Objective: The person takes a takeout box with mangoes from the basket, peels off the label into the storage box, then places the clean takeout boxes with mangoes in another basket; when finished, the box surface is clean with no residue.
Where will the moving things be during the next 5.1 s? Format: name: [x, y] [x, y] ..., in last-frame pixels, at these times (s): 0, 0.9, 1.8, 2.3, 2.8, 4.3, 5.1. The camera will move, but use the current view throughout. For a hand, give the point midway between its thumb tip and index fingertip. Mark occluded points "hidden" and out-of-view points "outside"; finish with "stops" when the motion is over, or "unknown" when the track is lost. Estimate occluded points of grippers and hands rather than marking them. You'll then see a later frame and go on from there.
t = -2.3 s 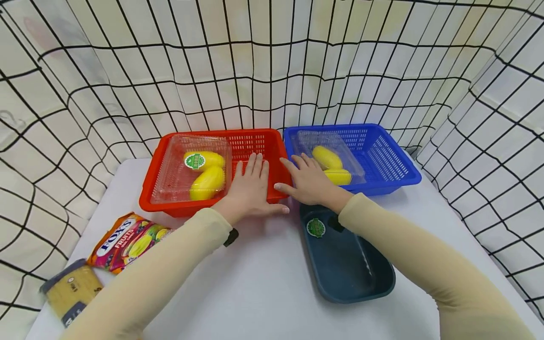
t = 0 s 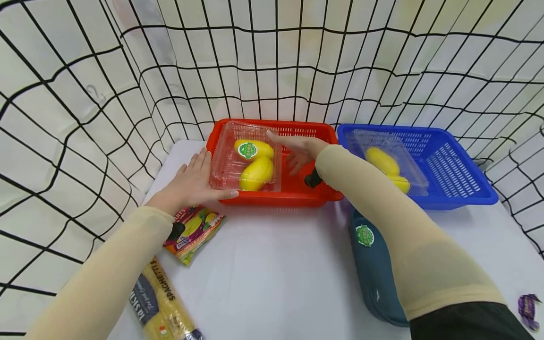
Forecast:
clear takeout box with two mangoes: [247, 159] [246, 156] [254, 147] [275, 136] [294, 154] [290, 274] [290, 266]
round green and white label: [247, 150] [245, 146] [252, 134] [275, 122] [293, 140] [288, 261] [288, 252]
right hand: [263, 141] [253, 141] [262, 131] [280, 120] [301, 136] [303, 252] [299, 244]

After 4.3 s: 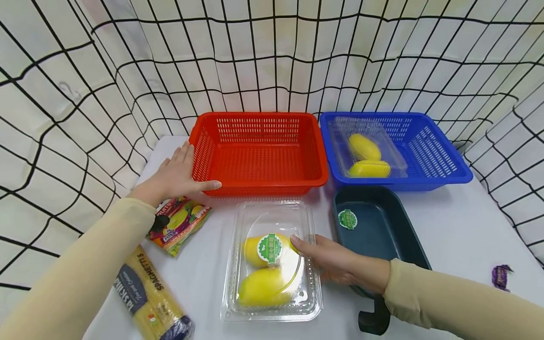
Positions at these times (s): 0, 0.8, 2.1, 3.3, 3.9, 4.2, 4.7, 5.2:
clear takeout box with two mangoes: [272, 261] [272, 252] [273, 252] [275, 259] [273, 258] [271, 251] [270, 248] [272, 246]
round green and white label: [269, 248] [269, 239] [270, 241] [274, 245] [276, 243] [273, 242] [274, 239] [274, 236]
left hand: [197, 163] [196, 163] [254, 243] [253, 264] [243, 250] [231, 241] [234, 233] [241, 242]
right hand: [285, 239] [282, 232] [289, 218] [271, 211] [292, 227] [298, 246] [290, 242] [288, 244]

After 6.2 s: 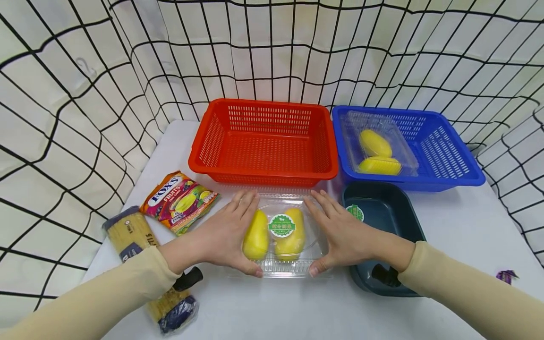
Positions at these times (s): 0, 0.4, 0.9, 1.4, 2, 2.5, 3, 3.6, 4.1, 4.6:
round green and white label: [281, 226] [281, 226] [281, 226] [280, 227] [280, 227] [281, 227] [283, 226] [306, 210] [349, 201] [364, 223]
right hand: [295, 233] [276, 221] [271, 222] [264, 225] [264, 227] [262, 225] [265, 220] [297, 201] [341, 194] [355, 216]

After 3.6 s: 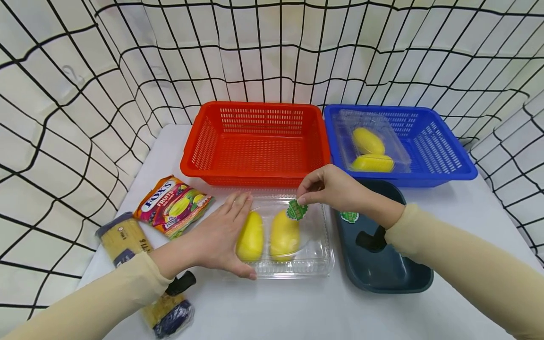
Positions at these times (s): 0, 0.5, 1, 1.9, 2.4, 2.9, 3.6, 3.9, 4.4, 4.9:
round green and white label: [297, 210] [339, 199] [356, 221] [355, 237] stops
right hand: [288, 202] [333, 193] [349, 214] [346, 230] [346, 231] [347, 230] [321, 205] [295, 211] [285, 225] [284, 226]

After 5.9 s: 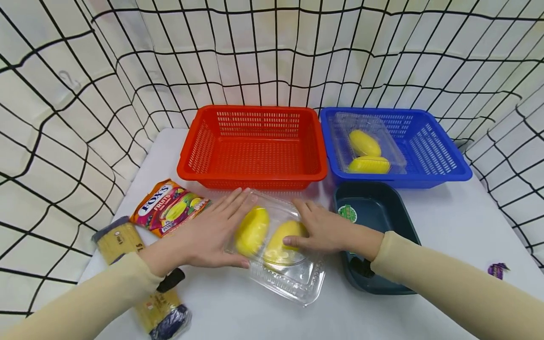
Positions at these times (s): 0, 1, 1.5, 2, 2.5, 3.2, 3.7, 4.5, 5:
clear takeout box with two mangoes: [276, 245] [279, 246] [275, 244] [273, 244] [274, 244] [330, 236] [398, 214] [491, 162] [467, 142]
left hand: [244, 229] [246, 226] [244, 225] [242, 224] [241, 217] [267, 183] [323, 167] unknown
right hand: [276, 220] [283, 225] [280, 223] [276, 221] [280, 223] [344, 211] [425, 200] [526, 152] unknown

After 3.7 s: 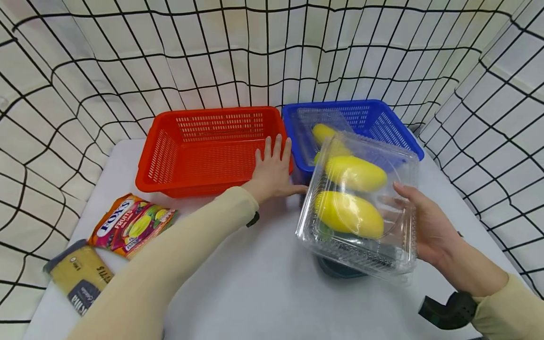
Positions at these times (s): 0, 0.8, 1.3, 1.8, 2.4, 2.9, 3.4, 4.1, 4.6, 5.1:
clear takeout box with two mangoes: [360, 201] [436, 144] [415, 128] [397, 114] [396, 122] [392, 120] [389, 121] [387, 123] [381, 125] [379, 127]
right hand: [381, 185] [463, 132] unknown

